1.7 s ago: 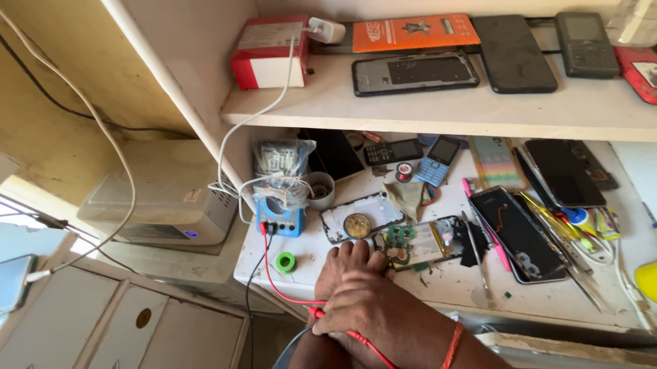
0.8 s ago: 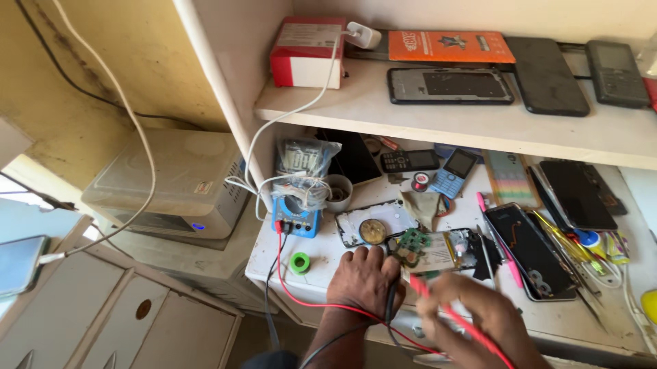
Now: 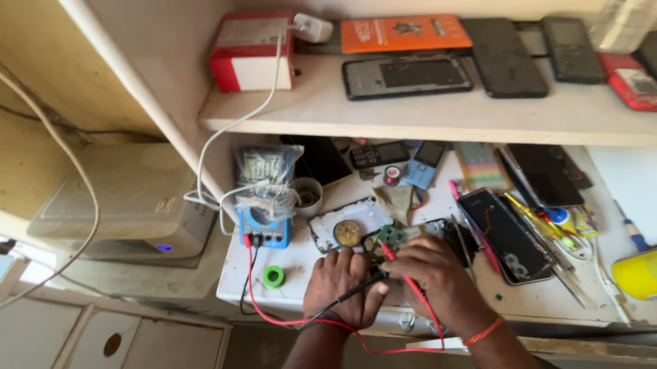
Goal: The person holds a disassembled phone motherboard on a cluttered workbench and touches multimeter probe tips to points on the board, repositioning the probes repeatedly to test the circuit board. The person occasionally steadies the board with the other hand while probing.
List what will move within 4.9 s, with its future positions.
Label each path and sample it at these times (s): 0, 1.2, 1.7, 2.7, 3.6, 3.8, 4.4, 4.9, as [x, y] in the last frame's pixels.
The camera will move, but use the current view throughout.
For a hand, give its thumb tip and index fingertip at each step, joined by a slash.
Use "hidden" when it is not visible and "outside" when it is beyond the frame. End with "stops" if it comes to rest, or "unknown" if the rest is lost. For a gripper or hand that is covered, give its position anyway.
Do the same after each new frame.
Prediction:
red multimeter probe: [399, 268] [428, 252] [447, 289] [439, 289] [439, 290] [439, 290] [445, 294] [438, 292]
black multimeter probe: [361, 286] [368, 291] [373, 293] [375, 299] [378, 301] stops
left hand: [388, 286]/[363, 268] [386, 286]/[369, 268] [390, 288]/[375, 272] [391, 288]/[383, 270] [391, 291]/[388, 266] stops
right hand: [402, 278]/[388, 266] [418, 258]/[415, 238] [444, 292]/[437, 270] [429, 286]/[429, 276] [428, 285]/[428, 276] [429, 285]/[429, 276] [435, 289]/[436, 280] [427, 288]/[428, 278]

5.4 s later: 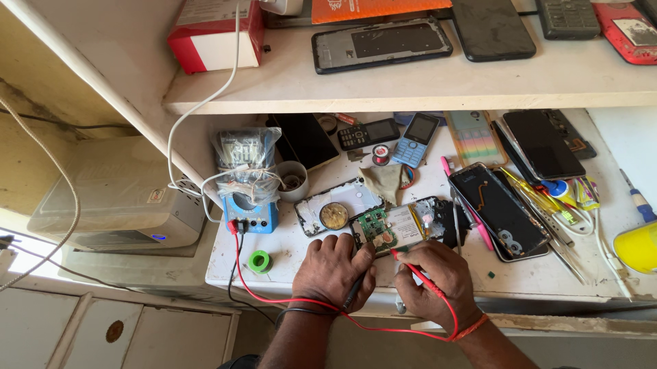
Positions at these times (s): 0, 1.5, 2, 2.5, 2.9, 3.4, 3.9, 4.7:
red multimeter probe: [416, 272] [359, 288] [365, 287] [365, 288] [369, 291] stops
pink toothbrush: [467, 206] [463, 195] [463, 200] [467, 197] [436, 248] [403, 253] [398, 252] [408, 250]
black phone back panel with orange flex cable: [498, 209] [498, 209] [508, 189] [513, 198] [513, 203] stops
left hand: [369, 272]/[367, 249] [375, 272]/[356, 246] [373, 271]/[362, 235] [372, 273]/[365, 238] [374, 276]/[370, 241] [374, 278]/[371, 241] [371, 276]/[366, 236] [371, 276]/[366, 236]
right hand: [405, 267]/[403, 256] [477, 229]/[477, 215] [472, 224]/[479, 225] [483, 217]/[477, 207] [443, 260]/[446, 266] [423, 277]/[406, 243] [415, 274]/[406, 247] [422, 274]/[409, 245]

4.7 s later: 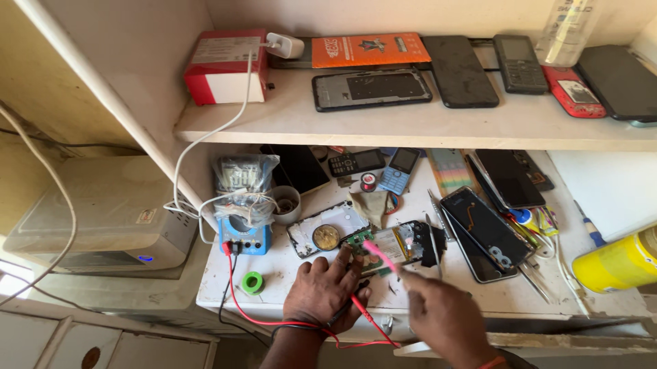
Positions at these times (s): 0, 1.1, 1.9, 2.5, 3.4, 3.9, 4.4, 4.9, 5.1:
pink toothbrush: [396, 271] [385, 277] [390, 285] [395, 270] [381, 275] [389, 270] [383, 270] [388, 268] [386, 277]

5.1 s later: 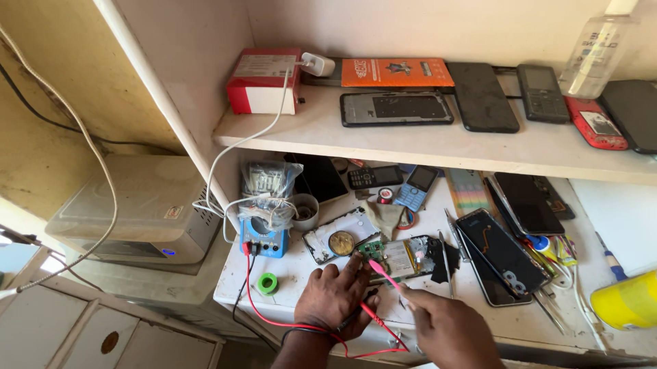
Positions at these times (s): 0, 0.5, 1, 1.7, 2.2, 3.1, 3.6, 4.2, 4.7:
pink toothbrush: [398, 288] [391, 279] [399, 286] [405, 284] [396, 285] [390, 265] [399, 267] [402, 265] [392, 259]
right hand: [413, 306]/[400, 283] [404, 297]/[394, 277] [413, 303]/[400, 282] [414, 301]/[402, 282] [411, 304]/[401, 283] [401, 289]/[395, 260] [411, 289]/[405, 273] [412, 283]/[406, 269] [404, 282]/[393, 257]

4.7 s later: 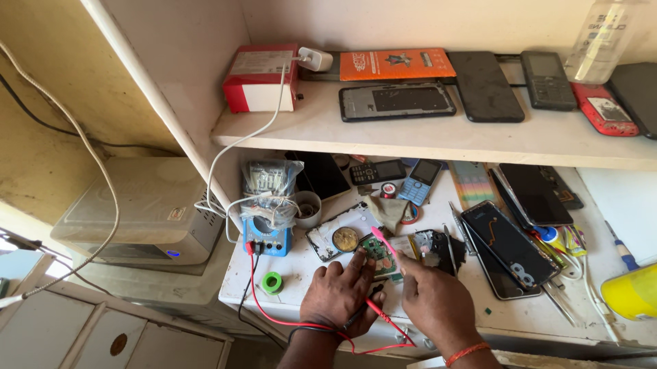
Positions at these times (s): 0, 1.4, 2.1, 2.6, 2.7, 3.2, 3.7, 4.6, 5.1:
pink toothbrush: [396, 255] [408, 276] [404, 279] [399, 276] [406, 282] [406, 289] [411, 290] [420, 278] [410, 284]
right hand: [409, 278]/[398, 253] [423, 297]/[411, 275] [421, 296]/[407, 275] [418, 292]/[405, 274] [421, 296]/[410, 280] [426, 303]/[415, 285] [425, 306]/[414, 287] [430, 284]/[426, 277] [431, 291]/[425, 286]

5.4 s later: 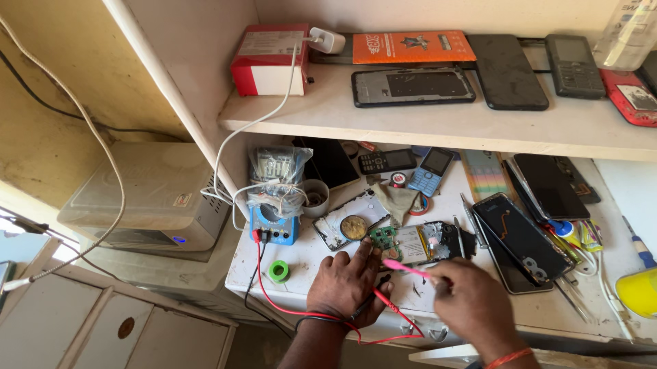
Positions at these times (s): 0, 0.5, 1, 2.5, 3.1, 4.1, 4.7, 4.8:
pink toothbrush: [424, 275] [418, 278] [425, 277] [432, 275] [432, 276] [409, 265] [407, 266] [416, 264]
right hand: [440, 281]/[434, 276] [436, 286]/[428, 281] [439, 282]/[432, 275] [441, 281]/[441, 276] [446, 283]/[443, 281] [418, 273]/[412, 263] stops

